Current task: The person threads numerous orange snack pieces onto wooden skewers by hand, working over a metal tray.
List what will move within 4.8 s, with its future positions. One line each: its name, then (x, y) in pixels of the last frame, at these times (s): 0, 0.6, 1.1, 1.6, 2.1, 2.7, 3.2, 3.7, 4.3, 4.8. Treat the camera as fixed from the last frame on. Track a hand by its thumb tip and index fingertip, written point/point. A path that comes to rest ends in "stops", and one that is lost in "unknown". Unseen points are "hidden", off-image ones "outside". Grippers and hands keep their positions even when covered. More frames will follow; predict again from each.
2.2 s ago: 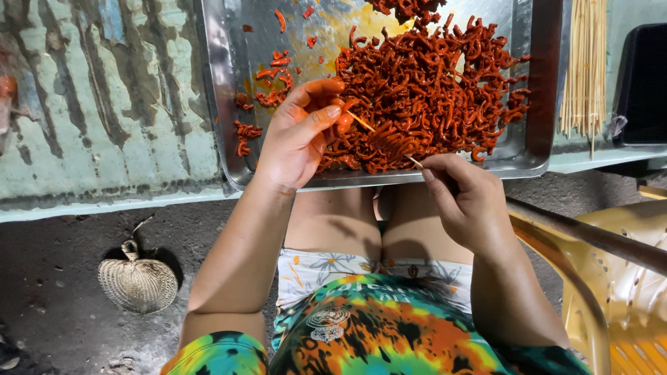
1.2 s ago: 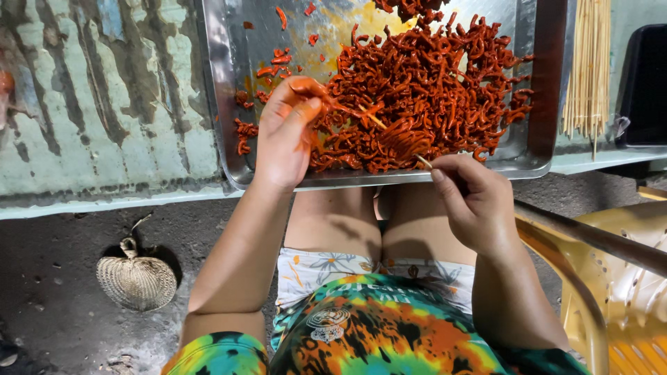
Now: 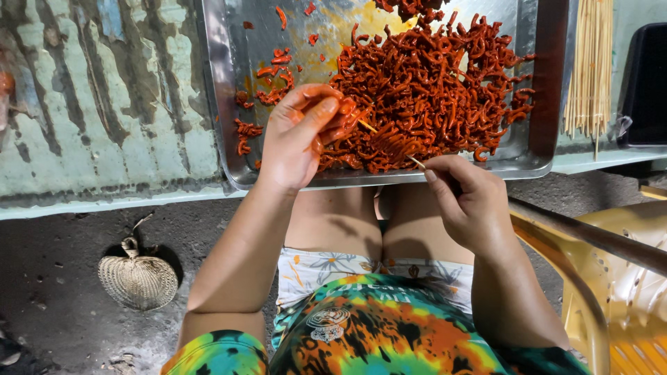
wooden skewer with orange pieces: (392, 143) (393, 145) (400, 130) (406, 132) (408, 134) (389, 142) (378, 148) stops
orange snack strip: (351, 112) (357, 120) (382, 121) hidden hidden hidden hidden hidden hidden hidden
orange snack strip: hidden hidden hidden (334, 134) (328, 124) (323, 115) (337, 123) (344, 122) (351, 126) (361, 134)
left hand: (330, 105)/(331, 96) (348, 126)/(349, 114) (367, 124)/(372, 103) (327, 136)/(322, 130) (325, 128)/(321, 122) (308, 113)/(316, 102) (326, 121)/(326, 99) (333, 123)/(334, 106) (334, 129)/(334, 114) (354, 134)/(356, 121)

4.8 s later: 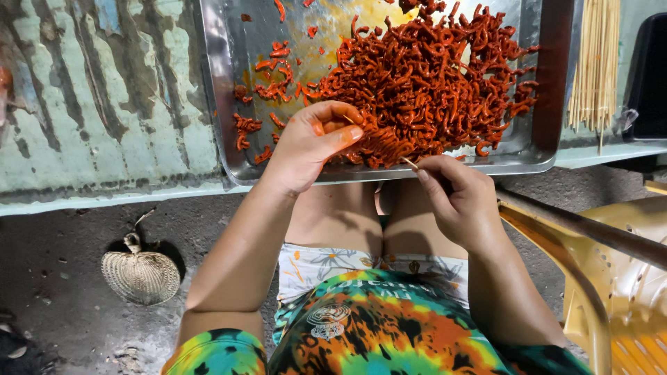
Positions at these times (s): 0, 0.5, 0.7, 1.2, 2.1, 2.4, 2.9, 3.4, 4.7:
wooden skewer with orange pieces: (381, 144) (380, 129) (382, 128) (385, 124) (385, 126) (387, 129) (390, 134) (398, 133) (387, 139)
left hand: (356, 131)/(359, 118) (385, 136)/(386, 119) (383, 134)/(384, 117) (395, 140)/(394, 124) (385, 123)/(381, 99) (364, 115)/(368, 95) (379, 123)/(384, 115) (353, 127)/(357, 114) (329, 105)/(323, 87)
right hand: (422, 175)/(422, 168) (409, 169)/(405, 163) (400, 167)/(389, 166) (399, 164)/(386, 167) (407, 171)/(398, 174) (406, 169)/(397, 172) (411, 170)/(405, 170) (428, 164)/(430, 156) (426, 165)/(426, 156)

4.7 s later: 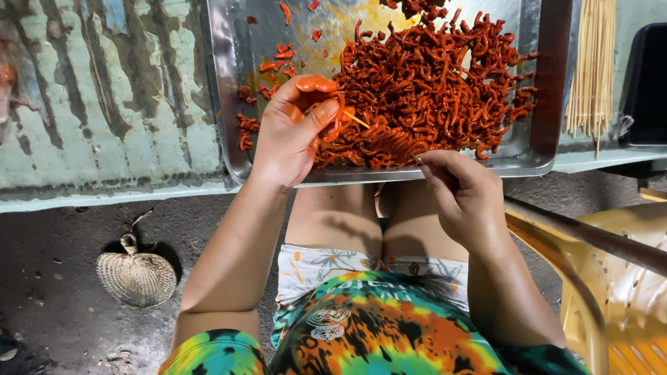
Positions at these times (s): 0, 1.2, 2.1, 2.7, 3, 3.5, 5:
wooden skewer with orange pieces: (388, 141) (386, 142) (394, 139) (391, 141) (384, 136) (375, 131) (405, 125)
orange snack strip: (339, 108) (356, 114) (361, 108) (368, 121) (372, 120) hidden hidden
left hand: (331, 106)/(325, 88) (349, 118)/(348, 104) (340, 110)/(338, 95) (359, 125)/(360, 115) (366, 122)/(368, 110) (396, 147)/(394, 130) (319, 97)/(320, 90)
right hand: (427, 167)/(427, 158) (422, 167)/(423, 158) (427, 167)/(427, 159) (423, 168)/(424, 161) (418, 168)/(419, 158) (410, 165)/(411, 157) (436, 163)/(437, 156)

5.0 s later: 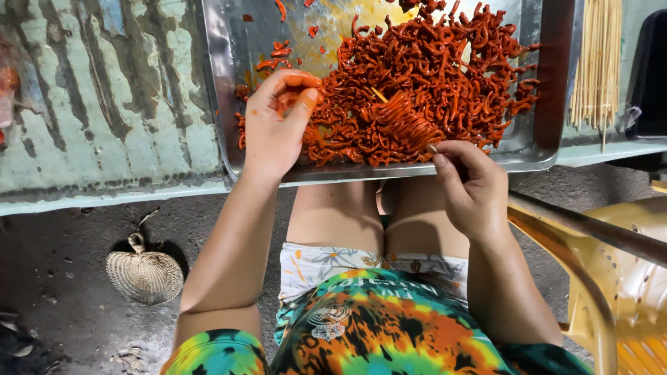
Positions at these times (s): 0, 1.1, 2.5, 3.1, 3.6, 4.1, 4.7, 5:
wooden skewer with orange pieces: (404, 120) (392, 130) (389, 135) (389, 136) (387, 134) (396, 128) (390, 132) (386, 135)
orange snack strip: (317, 98) (344, 108) (352, 103) (358, 110) (368, 116) hidden hidden hidden
orange snack strip: hidden hidden hidden hidden hidden (327, 119) (341, 112) (342, 107)
left hand: (315, 92)/(317, 85) (333, 107)/(334, 96) (343, 105)/(341, 88) (348, 115)/(349, 102) (360, 118)/(362, 108) (326, 127)/(325, 118) (329, 115)/(330, 106) (333, 114)/(330, 100)
right hand: (436, 158)/(437, 150) (429, 163)/(426, 155) (426, 165)/(425, 157) (428, 164)/(426, 158) (423, 164)/(422, 156) (431, 159)/(431, 151) (429, 162)/(427, 156) (427, 163)/(425, 157)

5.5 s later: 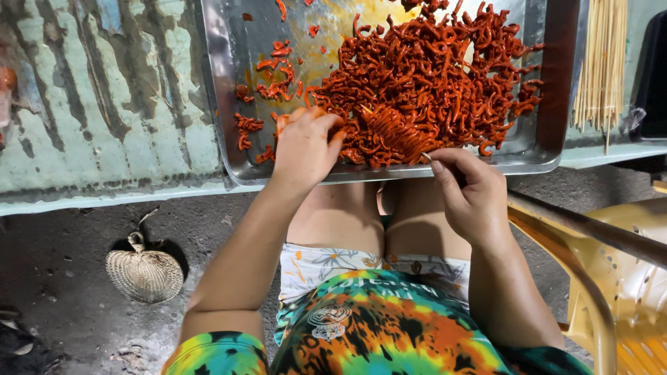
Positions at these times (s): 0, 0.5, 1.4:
wooden skewer with orange pieces: (397, 133) (404, 130) (414, 131)
orange snack strip: hidden (308, 130) (305, 100)
left hand: (342, 134)/(339, 125) (302, 130)/(300, 128) (301, 99)/(297, 90)
right hand: (435, 164)/(433, 157) (439, 162)/(437, 155) (449, 161)/(448, 154)

